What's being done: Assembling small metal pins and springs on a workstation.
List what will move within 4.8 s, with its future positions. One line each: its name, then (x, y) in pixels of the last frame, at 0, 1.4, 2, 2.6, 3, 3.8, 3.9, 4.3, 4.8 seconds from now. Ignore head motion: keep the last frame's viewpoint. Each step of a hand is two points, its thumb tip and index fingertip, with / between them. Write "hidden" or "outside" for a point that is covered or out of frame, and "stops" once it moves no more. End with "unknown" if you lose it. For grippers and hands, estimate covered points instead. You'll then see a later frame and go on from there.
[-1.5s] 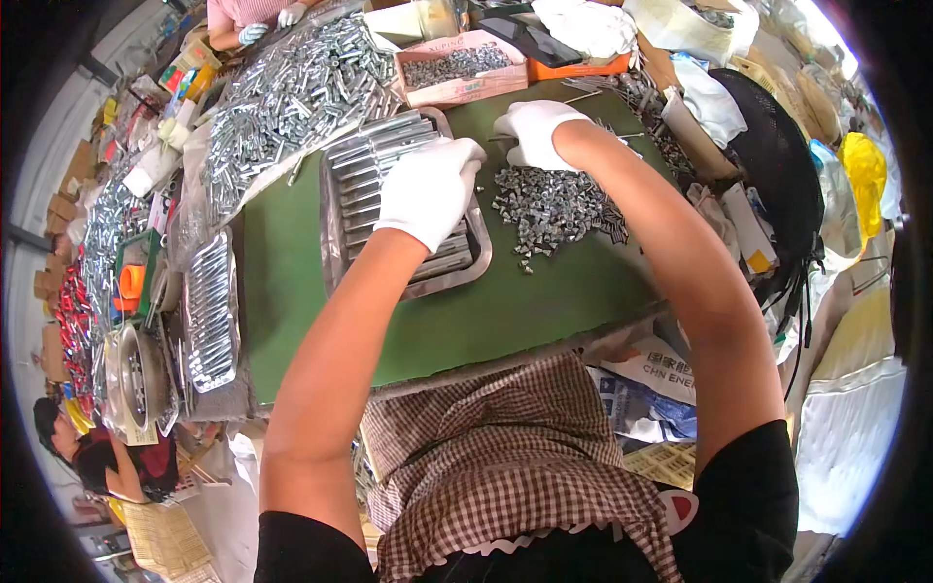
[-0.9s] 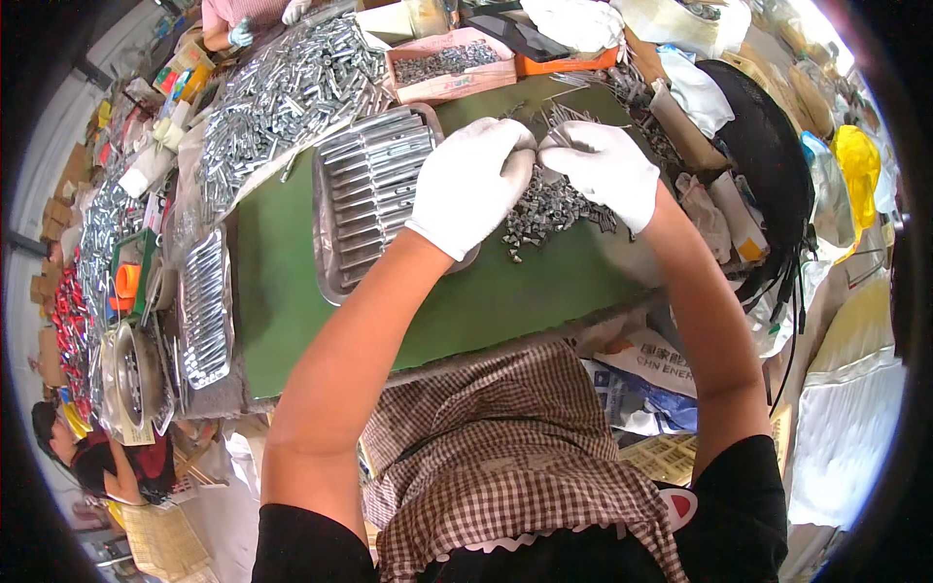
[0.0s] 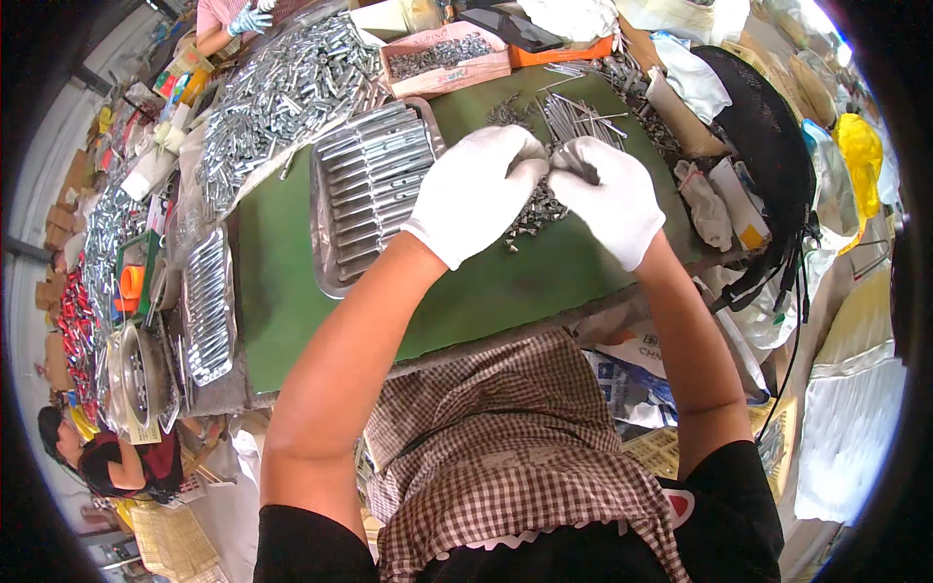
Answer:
slim steel hand tool: (577, 168) (510, 134) (565, 283) (559, 200) (562, 226) (566, 283) (574, 282) (598, 250) (580, 219)
silver metal tube with rod: hidden hidden (367, 116) (367, 116) (366, 120) (474, 298) (476, 303) (477, 309) (485, 310)
left hand: (537, 167)/(533, 159) (453, 208)/(453, 183) (533, 298)/(531, 287) (504, 275)/(513, 258) (402, 137)/(397, 128) (498, 314)/(502, 277) (491, 314)/(503, 281) (496, 310)/(510, 293) (507, 305)/(516, 288)
right hand: (552, 177)/(556, 166) (502, 158)/(499, 144) (556, 293)/(556, 271) (551, 208)/(556, 198) (582, 251)/(578, 232) (545, 287)/(538, 291) (545, 286)/(540, 290) (577, 249)/(575, 240) (574, 222)/(567, 208)

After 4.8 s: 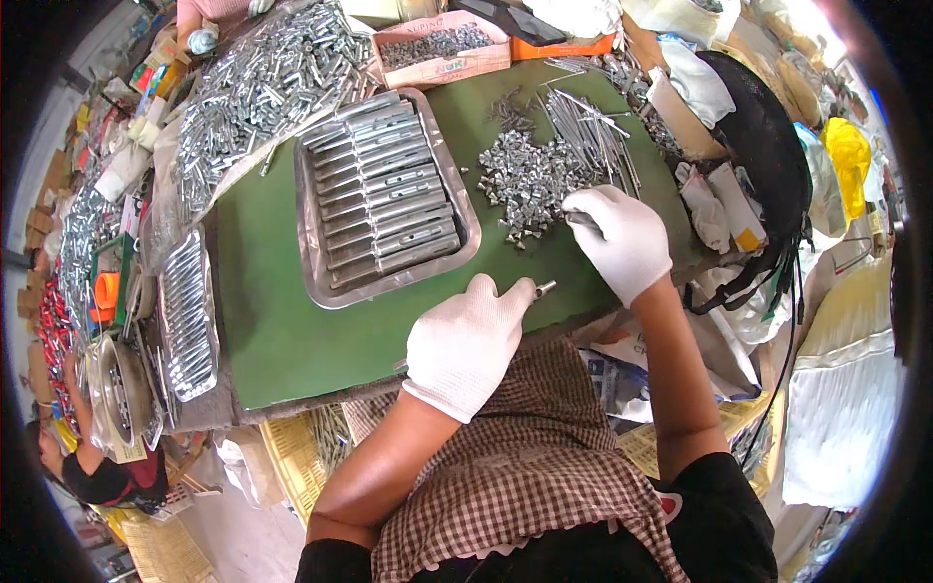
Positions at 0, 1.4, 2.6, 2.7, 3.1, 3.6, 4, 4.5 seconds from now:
slim steel hand tool: (583, 222) (599, 252) hidden hidden hidden (624, 240) hidden hidden
silver metal tube with rod: (491, 318) (507, 321) (496, 329) (497, 331) (496, 328) (505, 302) hidden hidden
left hand: (510, 311)/(520, 293) (525, 313)/(535, 297) (519, 319)/(531, 295) (523, 323)/(536, 300) (518, 324)/(522, 306) (539, 295)/(524, 290) (316, 442)/(292, 418) (374, 111)/(372, 102)
right hand: (577, 224)/(570, 209) (584, 253)/(585, 248) (595, 241)/(566, 290) (590, 251)/(561, 303) (597, 252)/(559, 292) (649, 219)/(609, 256) (611, 230)/(581, 214) (590, 249)/(557, 244)

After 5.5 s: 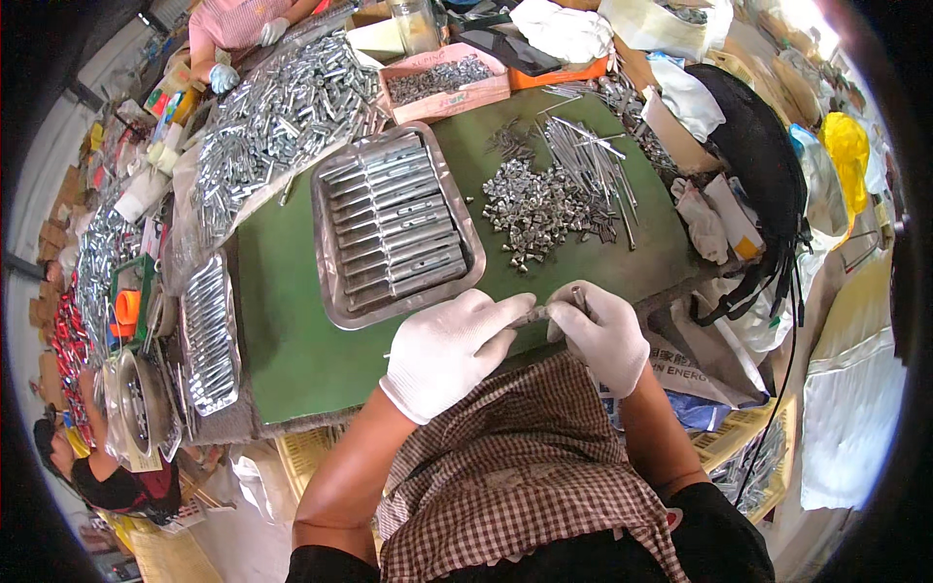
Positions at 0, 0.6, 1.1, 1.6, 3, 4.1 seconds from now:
slim steel hand tool: (580, 300) (571, 256) (561, 316) (613, 248) hidden hidden
silver metal tube with rod: (493, 325) (500, 332) (497, 338) (510, 336) (510, 336) hidden
left hand: (502, 333)/(523, 304) (514, 327)/(525, 309) (520, 330)/(527, 309) (530, 328)/(537, 310) (531, 331)/(545, 302) (338, 464)/(327, 447)
right hand: (553, 308)/(549, 314) (565, 259)/(560, 244) (555, 320)/(554, 307) (597, 249)/(601, 243) (589, 265)/(586, 272) (589, 253)/(563, 245)

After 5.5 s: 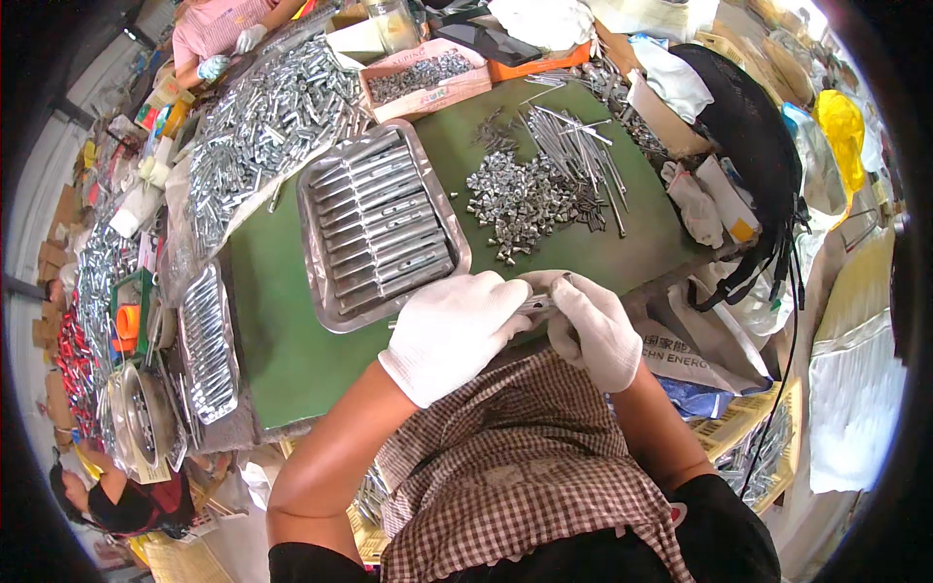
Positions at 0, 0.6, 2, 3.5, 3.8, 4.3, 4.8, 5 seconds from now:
slim steel hand tool: hidden (587, 271) (554, 294) (572, 292) (582, 255) (589, 263) (574, 287) hidden
silver metal tube with rod: (493, 312) (491, 327) hidden (490, 339) (489, 341) (491, 325) hidden hidden
left hand: (519, 327)/(512, 304) (500, 333)/(516, 311) unknown
right hand: (564, 280)/(531, 291) (569, 271)/(572, 277) (539, 305)/(548, 291) (549, 306)/(557, 292) (600, 222)/(576, 279) (607, 228)/(580, 285) (588, 249)/(552, 240) (573, 259)/(546, 258)

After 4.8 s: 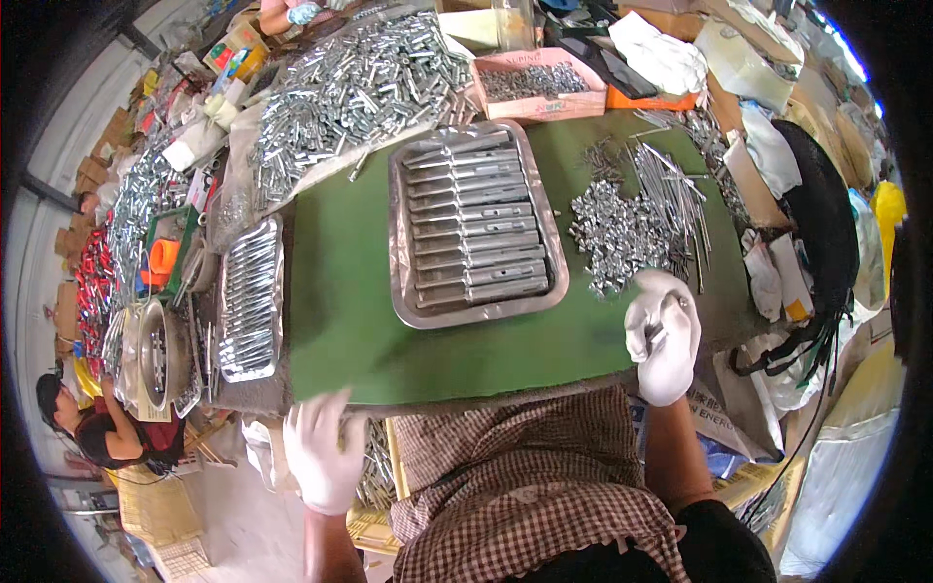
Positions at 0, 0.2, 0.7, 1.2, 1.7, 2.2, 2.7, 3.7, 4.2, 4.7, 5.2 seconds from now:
slim steel hand tool: (652, 331) hidden hidden hidden hidden (632, 337) (631, 342) (662, 318) (667, 269) (667, 257) (670, 306)
silver metal tube with rod: (458, 147) (458, 147) (461, 142) (460, 143) (524, 276) (548, 350) (550, 355) (558, 361) stops
left hand: (361, 421)/(347, 400) (458, 226)/(465, 202) (485, 149)/(480, 141) (496, 151)/(486, 144) (552, 298)/(560, 272) (551, 358)/(578, 338) (558, 360)/(582, 344) (574, 362)/(582, 342) stops
right hand: (672, 298)/(640, 281) (654, 303)/(629, 296) (625, 324)/(612, 311) (619, 322)/(609, 311) (634, 317)/(605, 302) (607, 344)/(604, 345) (612, 351)/(611, 337) (647, 316)/(644, 300) (666, 271)/(670, 261) (671, 264)/(677, 255) (660, 311)/(663, 302)

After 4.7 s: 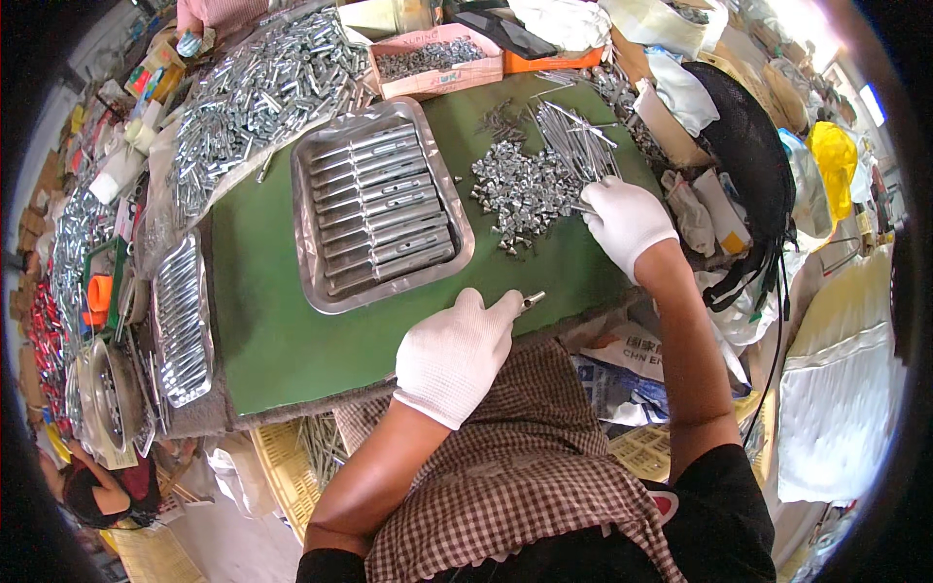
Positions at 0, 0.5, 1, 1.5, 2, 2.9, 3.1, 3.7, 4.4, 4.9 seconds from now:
slim steel hand tool: (585, 208) (594, 257) (579, 260) (567, 288) (550, 287) (568, 272) (556, 297) (553, 298) (572, 287) hidden
silver metal tube with rod: (484, 329) (482, 329) (482, 330) (483, 330) (481, 329) (481, 329) (479, 331) (478, 333) (469, 336) (345, 430)
left hand: (499, 325)/(509, 305) (502, 324)/(509, 304) (499, 325)/(510, 301) (500, 325)/(510, 303) (504, 323)/(512, 303) (504, 324)/(511, 304) (503, 324)/(508, 303) (503, 329)/(517, 295) (505, 324)/(500, 311) (359, 432)/(342, 418)
right hand: (591, 215)/(595, 205) (585, 263)/(587, 254) (569, 263)/(562, 252) (556, 293)/(557, 282) (556, 288)/(551, 278) (570, 276)/(567, 267) (547, 305)/(546, 293) (541, 310)/(545, 293) (569, 256)/(558, 305) (593, 245)/(565, 247)

